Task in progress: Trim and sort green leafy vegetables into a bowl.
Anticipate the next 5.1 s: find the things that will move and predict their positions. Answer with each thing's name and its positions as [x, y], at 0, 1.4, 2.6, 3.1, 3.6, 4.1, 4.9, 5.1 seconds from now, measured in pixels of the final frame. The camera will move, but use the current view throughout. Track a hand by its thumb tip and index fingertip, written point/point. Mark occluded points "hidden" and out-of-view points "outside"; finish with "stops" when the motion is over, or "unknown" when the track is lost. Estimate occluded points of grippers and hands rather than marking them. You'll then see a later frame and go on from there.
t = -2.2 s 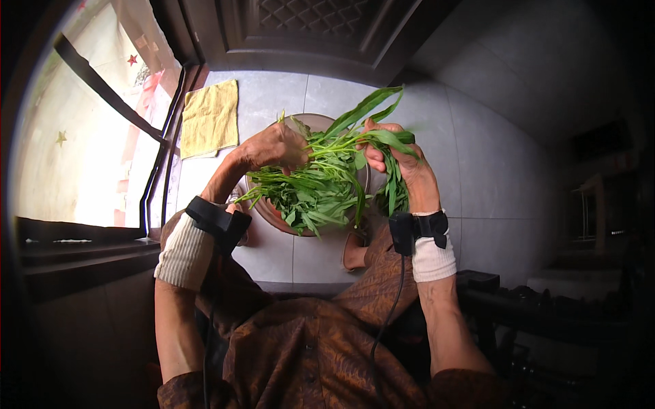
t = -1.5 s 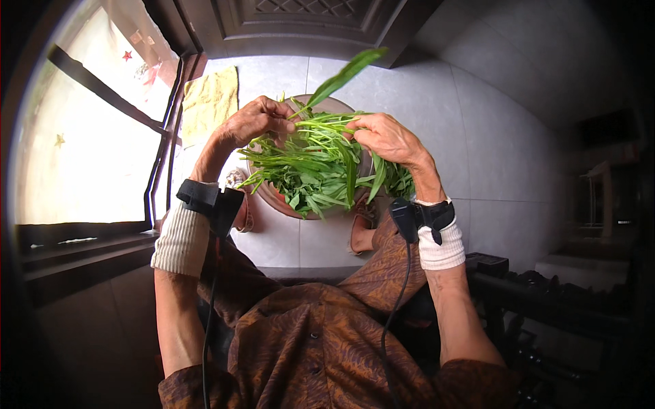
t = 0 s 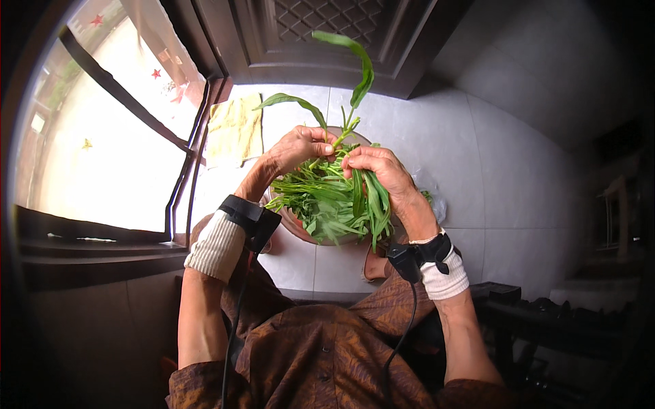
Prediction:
water spinach stalk: [342, 138] [351, 154] [346, 168] [348, 171] [348, 170] [345, 174] [345, 172] [348, 169]
bunch of long green leaves: [372, 196] [388, 184] [419, 175] [414, 182] [392, 194] [416, 177] [428, 145] [423, 148]
left hand: [334, 146]/[336, 145] [330, 164]/[330, 165] [324, 173]/[325, 174] [325, 176]/[327, 176] [327, 175]/[329, 175] [324, 178]/[325, 177] [322, 177]/[325, 177] [314, 165]/[322, 175]
right hand: [352, 157]/[345, 161] [381, 132]/[384, 131] [433, 119]/[428, 124] [411, 128]/[408, 128] [384, 137]/[378, 140] [435, 121]/[426, 126] [418, 135]/[418, 126] [382, 158]/[380, 152]

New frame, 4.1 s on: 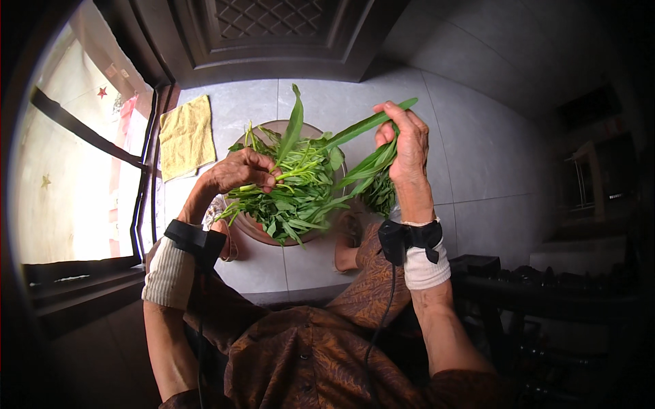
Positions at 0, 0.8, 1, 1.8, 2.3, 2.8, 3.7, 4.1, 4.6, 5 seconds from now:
water spinach stalk: [297, 171] [297, 169] [298, 166] [279, 133] hidden hidden hidden hidden hidden hidden
bunch of long green leaves: [372, 166] [382, 130] [378, 133] [382, 157] [414, 182] [372, 196] hidden hidden hidden hidden
left hand: [274, 179]/[276, 177] [273, 178]/[276, 177] [259, 168]/[273, 175] [265, 144]/[267, 140] [292, 145]/[294, 145] [276, 151]/[282, 137] [249, 142]/[250, 134] [235, 147]/[233, 142] [252, 177]/[252, 176] [266, 191]/[265, 191]
right hand: [388, 103]/[378, 109] [369, 121]/[369, 110] [333, 149]/[330, 143] [385, 108]/[379, 110] [414, 155]/[411, 155] [369, 175]/[370, 174] [316, 165]/[313, 166] [283, 186]/[280, 183] [294, 190]/[292, 184] [297, 194]/[294, 186]

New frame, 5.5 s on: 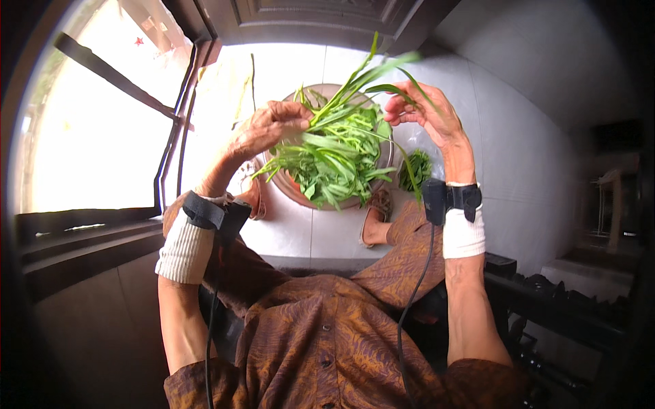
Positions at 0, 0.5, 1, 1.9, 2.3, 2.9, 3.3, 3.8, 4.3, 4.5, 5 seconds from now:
water spinach stalk: [338, 102] [339, 86] [341, 89] [349, 101] [346, 100] [349, 98] [350, 106] [343, 127] [340, 141] [338, 140] [332, 136]
left hand: [308, 122]/[312, 122] [326, 110]/[328, 109] [330, 108]/[331, 107] [330, 112]/[333, 110] [330, 113]/[332, 110] [329, 114]/[326, 110] [333, 115]/[330, 113] [330, 119]/[332, 119] [323, 124]/[328, 121] [320, 125]/[325, 124] [310, 120]/[317, 119]
right hand: [409, 80]/[388, 90] [422, 74]/[409, 77] [412, 83]/[400, 85] [372, 94]/[366, 115] [371, 107]/[362, 116] [376, 112]/[368, 111] [379, 93]/[368, 99] [358, 116]/[364, 135] [353, 139]/[355, 144] [353, 142]/[352, 146] [357, 143]/[346, 142]

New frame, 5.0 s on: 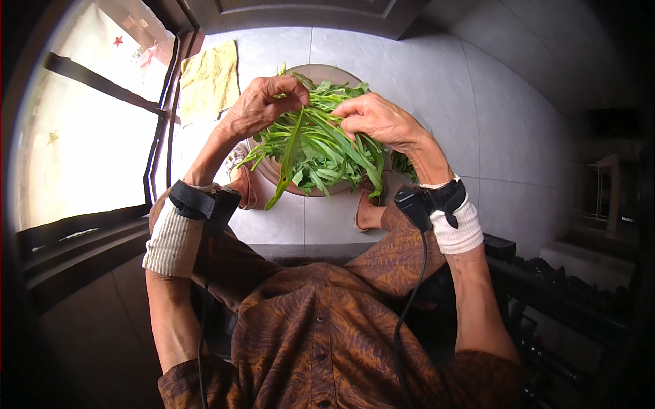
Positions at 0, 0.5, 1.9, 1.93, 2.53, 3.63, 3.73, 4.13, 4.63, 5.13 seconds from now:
water spinach stalk: [319, 118] [320, 112] [327, 79] [331, 79] [300, 65] [313, 74] [313, 74] [323, 90] [334, 102] [332, 118]
bunch of long green leaves: hidden [381, 140] [417, 121] [417, 122] [425, 122] [433, 137] [435, 133] [438, 134] [443, 118] [392, 148]
left hand: [296, 102]/[303, 101] [297, 97]/[304, 98] [309, 95]/[312, 96] [310, 95]/[312, 97] [295, 89]/[297, 84] [297, 98]/[300, 93] [298, 97]/[303, 93] [305, 108]/[310, 108] [307, 121]/[316, 119] [316, 127]/[322, 125]
right hand: [345, 124]/[333, 123] [352, 113]/[343, 120] [425, 54]/[414, 45] [422, 53]/[415, 42] [391, 86]/[388, 97] [421, 65]/[411, 86] [427, 59]/[415, 76] [431, 59]/[424, 63] [451, 50]/[445, 47] [364, 101]/[360, 98]

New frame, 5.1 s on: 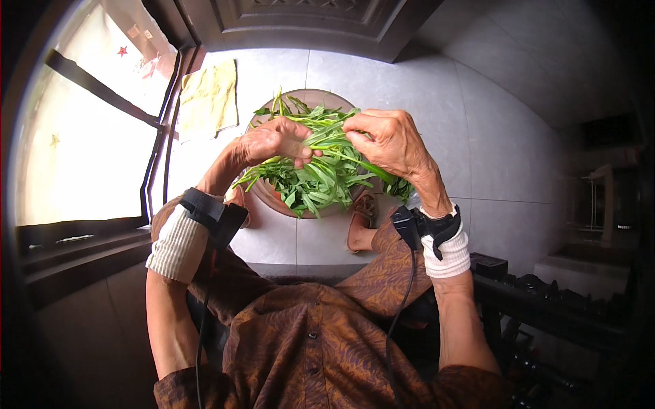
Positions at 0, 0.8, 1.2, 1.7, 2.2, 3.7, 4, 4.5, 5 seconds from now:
water spinach stalk: [325, 143] [326, 123] hidden hidden hidden hidden hidden hidden hidden
bunch of long green leaves: [381, 172] [423, 129] [418, 118] [411, 110] [417, 122] [389, 136] [371, 134] [345, 131] [322, 129]
branching water spinach stalk: hidden hidden hidden hidden [284, 140] [302, 51] [295, 46] [299, 51] [285, 42]
left hand: [310, 151]/[316, 149] [313, 126]/[321, 122] [307, 100]/[316, 94] [269, 145]/[272, 143] [280, 135]/[277, 137] [294, 71]/[303, 75] [298, 68]/[303, 70] [308, 68]/[306, 73] [299, 57]/[300, 58]
right hand: [355, 127]/[352, 125] [419, 78]/[415, 81] [422, 72]/[417, 75] [412, 68]/[407, 71] [411, 76]/[406, 78] [362, 80]/[355, 82] [310, 96]/[311, 102] [312, 88]/[318, 94] [326, 61]/[322, 72]

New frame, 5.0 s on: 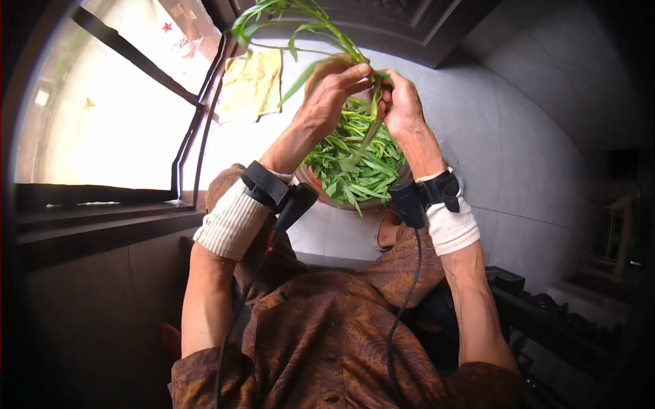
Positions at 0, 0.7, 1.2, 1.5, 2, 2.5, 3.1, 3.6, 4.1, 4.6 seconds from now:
bunch of long green leaves: [372, 131] hidden hidden hidden [413, 149] [414, 166] [416, 157] [415, 154] [406, 154] [403, 156]
branching water spinach stalk: [348, 46] [367, 51] [367, 62] [373, 63] [376, 71] [383, 85] [380, 83] [383, 79] [375, 80] [373, 92]
left hand: [362, 64]/[362, 64] [361, 88]/[356, 88] [363, 96]/[359, 97] [369, 100]/[367, 100] [372, 105]/[367, 107] [369, 114]/[366, 113] [368, 110]/[366, 109] [365, 105]/[360, 104] [357, 99]/[353, 98] [357, 101]/[357, 95]
right hand: [382, 68]/[378, 79] [344, 136]/[347, 131] [369, 114]/[367, 114] [380, 109]/[375, 111] [405, 85]/[394, 94] [419, 87]/[402, 99] [414, 95]/[402, 99] [409, 98]/[402, 95] [398, 87]/[391, 93] [392, 97]/[381, 95]

